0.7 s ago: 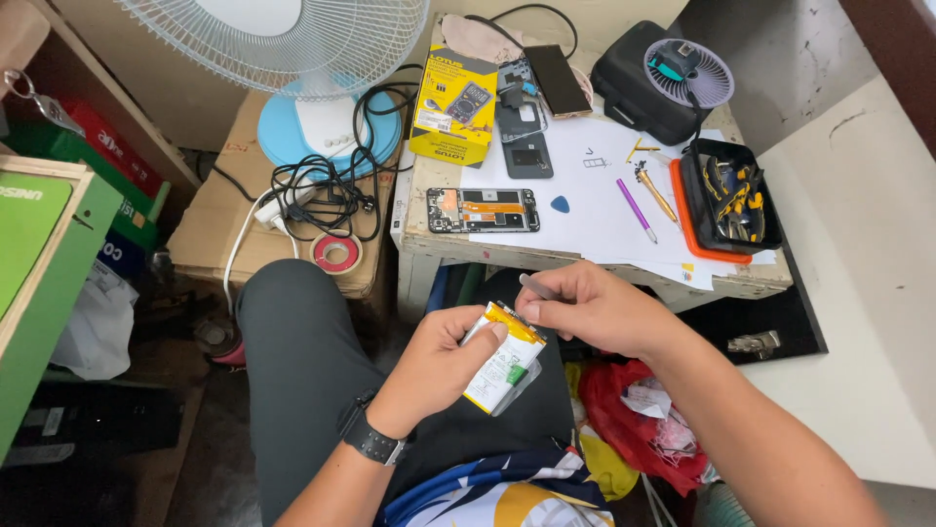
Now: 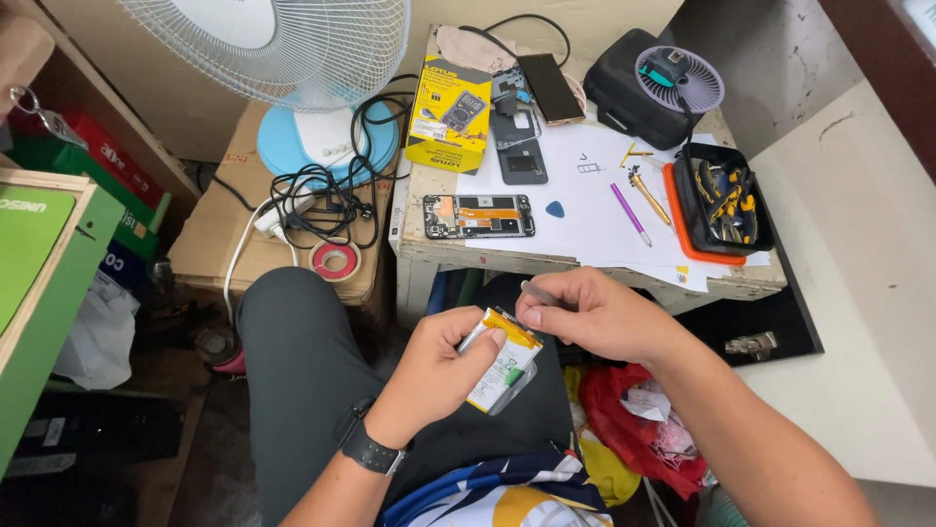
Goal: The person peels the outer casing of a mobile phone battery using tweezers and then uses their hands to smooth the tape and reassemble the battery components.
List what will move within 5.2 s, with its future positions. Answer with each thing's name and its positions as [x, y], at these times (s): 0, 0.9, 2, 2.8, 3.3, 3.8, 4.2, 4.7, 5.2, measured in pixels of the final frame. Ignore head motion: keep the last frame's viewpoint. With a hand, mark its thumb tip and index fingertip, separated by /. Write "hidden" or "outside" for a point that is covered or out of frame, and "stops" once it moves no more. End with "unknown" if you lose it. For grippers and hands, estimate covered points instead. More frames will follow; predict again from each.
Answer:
white phone battery with yellow tape: [499, 362] [495, 362] [495, 354] [493, 346] [483, 336] [480, 332] [469, 328] [466, 322] [475, 298]
metal tweezers: [546, 296] [526, 292] [542, 303] [551, 307] [556, 309] [537, 301] [524, 295] [518, 297] [584, 235]
left hand: [493, 333]/[503, 351] [493, 330]/[508, 351] [491, 325]/[477, 356] [486, 316]/[492, 343] [475, 311]/[493, 316] [472, 309]/[488, 319] [460, 303]/[482, 313] [463, 300]/[474, 310] [474, 285]/[484, 288]
right hand: [527, 315]/[518, 329] [509, 304]/[527, 327] [523, 321]/[525, 326] [588, 266]/[580, 268] [521, 306]/[531, 282] [501, 301]/[518, 274] [489, 302]/[509, 274] [487, 301]/[501, 278] [582, 238]/[572, 228]

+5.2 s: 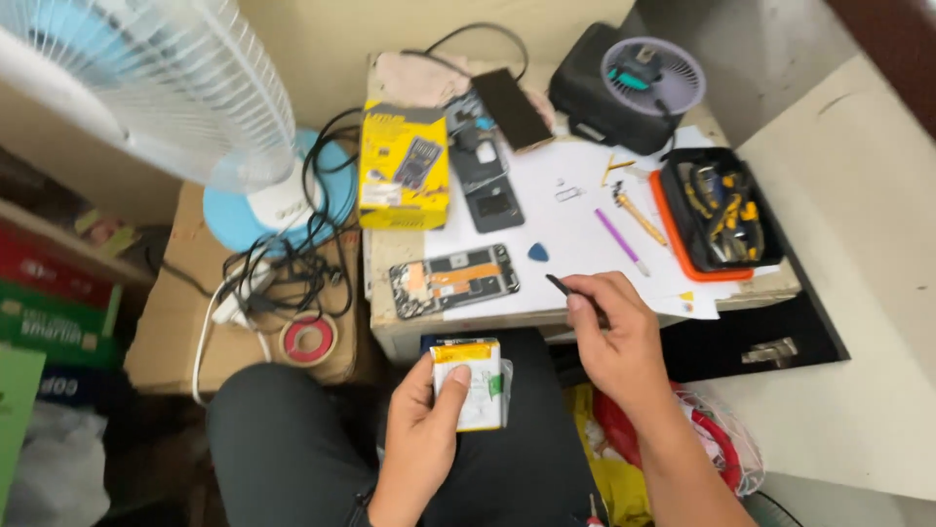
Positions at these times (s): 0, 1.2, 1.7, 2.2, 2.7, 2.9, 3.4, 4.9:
white phone battery with yellow tape: [468, 384] [523, 364] [523, 377] [531, 388] [533, 391] [533, 392] [530, 391] [521, 395]
metal tweezers: [579, 300] [613, 260] stops
left hand: [464, 370]/[477, 367] [522, 350]/[530, 334] [524, 361]/[534, 344] [532, 376]/[537, 355] [538, 379]/[546, 362] [537, 379]/[545, 364] [533, 380]/[541, 362] [526, 377]/[535, 358]
right hand: [577, 298]/[564, 285] [566, 335]/[546, 327] [564, 340]/[545, 334] [557, 346]/[542, 342] [554, 355]/[553, 360] [552, 354]/[552, 362] [550, 355]/[549, 360] [550, 358]/[542, 366]

